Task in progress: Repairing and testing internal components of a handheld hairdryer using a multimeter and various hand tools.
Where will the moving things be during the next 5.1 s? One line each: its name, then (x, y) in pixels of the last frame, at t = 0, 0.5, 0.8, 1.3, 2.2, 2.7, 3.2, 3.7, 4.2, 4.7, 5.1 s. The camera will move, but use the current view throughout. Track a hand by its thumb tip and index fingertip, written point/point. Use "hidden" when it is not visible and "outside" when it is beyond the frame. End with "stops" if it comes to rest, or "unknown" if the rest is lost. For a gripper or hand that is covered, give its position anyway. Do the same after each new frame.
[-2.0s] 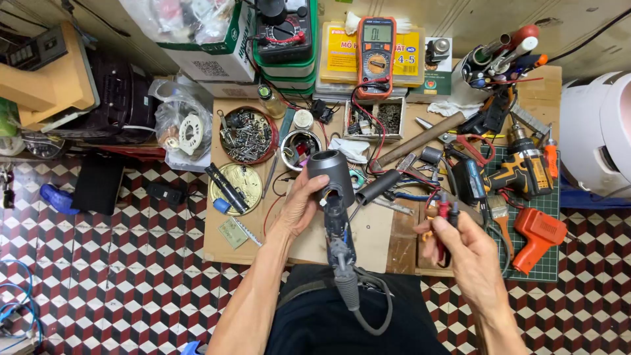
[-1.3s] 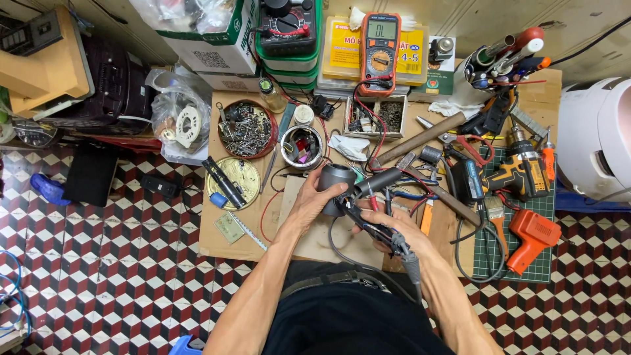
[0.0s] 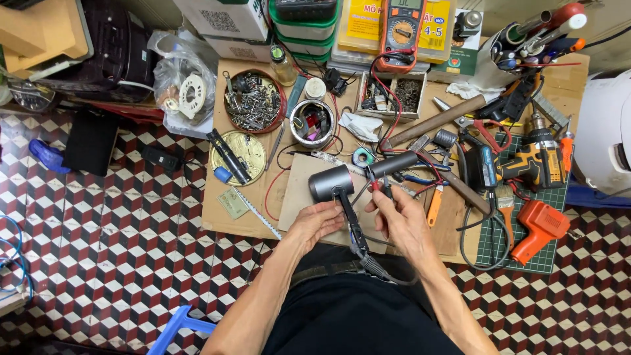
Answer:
red multimeter probe: (376, 187) (385, 209) (361, 203) (347, 208) (346, 214) (364, 203) (364, 204) (359, 199) (308, 207) (364, 189) (386, 157)
black multimeter probe: (386, 189) (392, 194) (374, 198) (361, 205) (362, 215) (383, 208) (382, 204) (369, 194) (418, 187) (465, 177) (375, 143)
left hand: (338, 209)/(339, 206) (330, 205)/(337, 204) (335, 204)/(340, 204) (336, 203)/(340, 204) (339, 201)/(343, 202) (340, 202)/(343, 200) (335, 204)/(340, 200) (346, 210)/(345, 187) (310, 204)/(305, 192) (350, 186)/(352, 170) (375, 146)/(407, 145)
right hand: (377, 196)/(370, 206) (381, 199)/(379, 191) (369, 194)/(351, 190) (347, 205)/(340, 194) (354, 213)/(343, 203) (368, 213)/(361, 197) (363, 208)/(361, 202) (353, 200)/(356, 191) (432, 178)/(422, 174) (482, 161)/(457, 167) (441, 146)/(425, 129)

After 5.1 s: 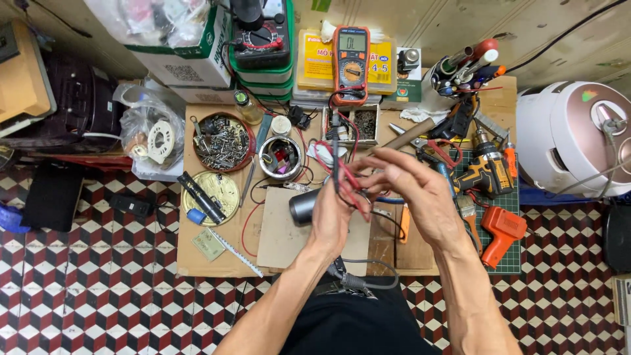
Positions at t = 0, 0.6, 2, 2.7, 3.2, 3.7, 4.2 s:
red multimeter probe: (348, 179) (342, 172) (378, 166) (417, 182) (360, 197) (356, 222) (405, 214)
black multimeter probe: (336, 168) (331, 158) hidden (434, 176) (381, 188) (363, 210) (397, 205)
left hand: (337, 170)/(365, 166) (338, 166)/(355, 163) (369, 170)/(378, 158) (403, 263)/(424, 250) (345, 188)/(347, 177) (360, 206)/(366, 201) (373, 195)/(383, 192)
right hand: (391, 166)/(377, 153) (445, 161)/(431, 151) (509, 184)/(491, 185) (429, 183)/(413, 177) (375, 200)/(364, 201) (362, 229)/(358, 236) (393, 201)/(383, 200)

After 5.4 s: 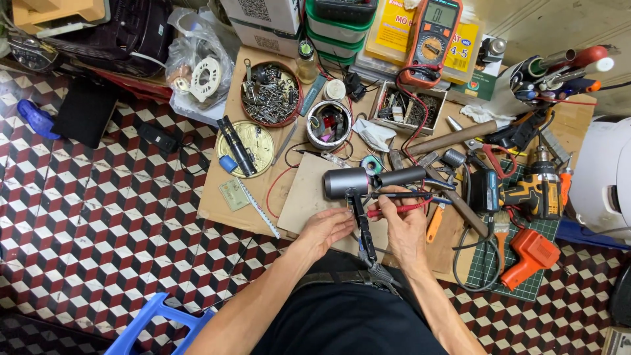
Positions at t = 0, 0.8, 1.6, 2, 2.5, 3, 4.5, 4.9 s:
red multimeter probe: (394, 209) (384, 215) (379, 213) (378, 212) (376, 211) (377, 205) (375, 196) (375, 234)
black multimeter probe: (396, 195) (387, 205) (379, 201) (378, 201) (374, 200) (371, 195) (365, 190) (370, 226)
right hand: (383, 197)/(379, 190) (369, 210)/(368, 202) (361, 208)/(364, 200) (362, 208)/(364, 200) (357, 207)/(361, 198) (360, 207)/(359, 202) (355, 205)/(357, 198) (357, 237)/(357, 226)

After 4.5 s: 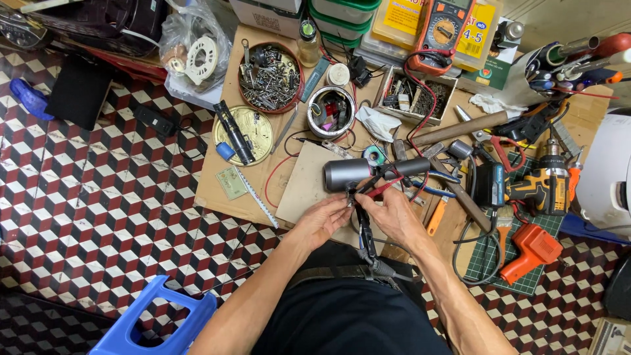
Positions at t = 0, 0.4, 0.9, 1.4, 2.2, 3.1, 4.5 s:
grey hairdryer with opened handle: (354, 189) (355, 190) (359, 190) (361, 195) (445, 205) (583, 234) (563, 223)
red multimeter probe: (380, 189) (379, 230) (393, 233) (389, 227) (487, 260) outside (630, 267)
black multimeter probe: (370, 183) (373, 222) (387, 227) (388, 219) (482, 252) outside (624, 258)
round metal can of small parts: (330, 111) (330, 111) (330, 111) (330, 111) (340, 147) (370, 208) (370, 208)
small brown wooden board: hidden hidden (431, 241) (431, 241) (431, 241) (415, 238) (431, 327)
left hand: (344, 202)/(345, 196) (348, 199)/(346, 193) (356, 203)/(359, 197) (324, 164)/(321, 161) (319, 149)/(317, 136) (424, 266)/(417, 257) (401, 305)/(375, 284)
right hand: (359, 198)/(361, 191) (359, 233)/(360, 221) (374, 242)/(377, 232) (375, 228)/(371, 227) (459, 258)/(454, 246) (619, 296)/(607, 281) (603, 266)/(590, 253)

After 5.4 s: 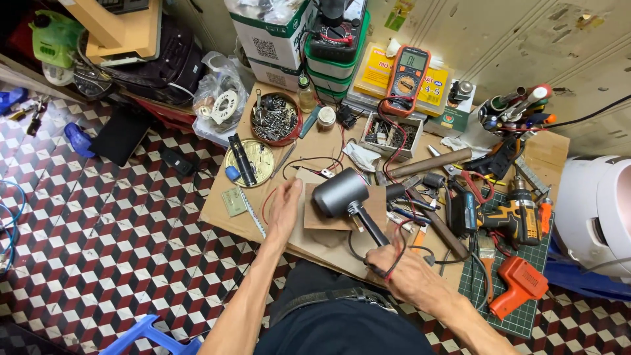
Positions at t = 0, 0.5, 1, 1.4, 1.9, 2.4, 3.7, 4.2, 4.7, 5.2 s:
grey hairdryer with opened handle: (353, 206) (342, 192) (340, 187) (338, 190) (343, 194) (347, 204) (333, 207) stops
red multimeter probe: (383, 274) (408, 233) (384, 201) (381, 198) (381, 193) (395, 200) (383, 172) (382, 172) (379, 166) (378, 164)
black multimeter probe: (375, 267) (397, 229) (379, 197) (377, 193) (373, 190) (388, 195) (376, 167) (375, 167) (372, 161) (372, 159)
left hand: (299, 182)/(291, 181) (332, 205)/(317, 161) (335, 203)/(305, 175) (333, 211)/(310, 170) (331, 214)/(322, 181) (358, 201)/(360, 188) (346, 191)/(345, 194) (344, 189)/(346, 187) stops
right hand: (382, 274)/(375, 258) (388, 246)/(385, 232) (386, 192)/(368, 189) (384, 189)/(367, 187) (380, 185)/(365, 185) (393, 192)/(378, 186) (370, 168)/(364, 170) (372, 167)/(367, 168) (367, 163)/(366, 163) (365, 164)/(366, 162)

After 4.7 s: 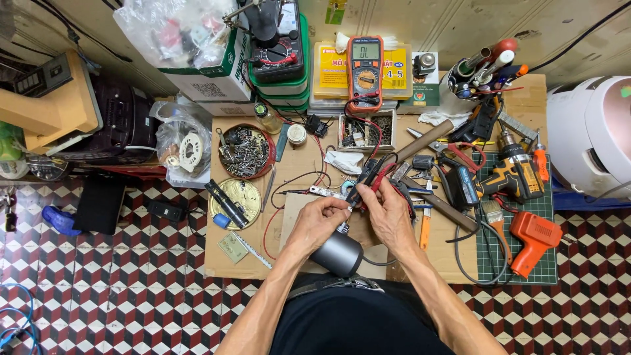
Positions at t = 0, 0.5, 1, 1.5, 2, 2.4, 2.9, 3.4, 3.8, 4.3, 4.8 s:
red multimeter probe: (375, 186) (373, 184) (370, 181) (367, 177) (376, 196) (377, 193) (397, 205) (395, 201) (386, 193) (393, 213) (383, 212)
black multimeter probe: (366, 183) (365, 182) (363, 179) (360, 174) (363, 182) (371, 185) (396, 197) (387, 198) (354, 186) (337, 194) (337, 192)
left hand: (347, 214)/(346, 208) (347, 213)/(347, 210) (350, 214)/(349, 213) (346, 214)/(349, 212) (345, 215)/(349, 214) (345, 213)/(348, 211) (354, 216)/(354, 211) (358, 205)/(363, 189) (360, 204)/(365, 188) (352, 207)/(350, 199) (351, 203)/(345, 198)
right hand: (362, 188)/(361, 186) (360, 190)/(360, 185) (357, 192)/(361, 187) (354, 185)/(358, 185) (368, 183)/(364, 198) (364, 192)/(362, 190) (383, 205)/(381, 202) (378, 210)/(379, 201) (377, 197)/(371, 186) (385, 209)/(380, 207) (384, 205)/(375, 206)

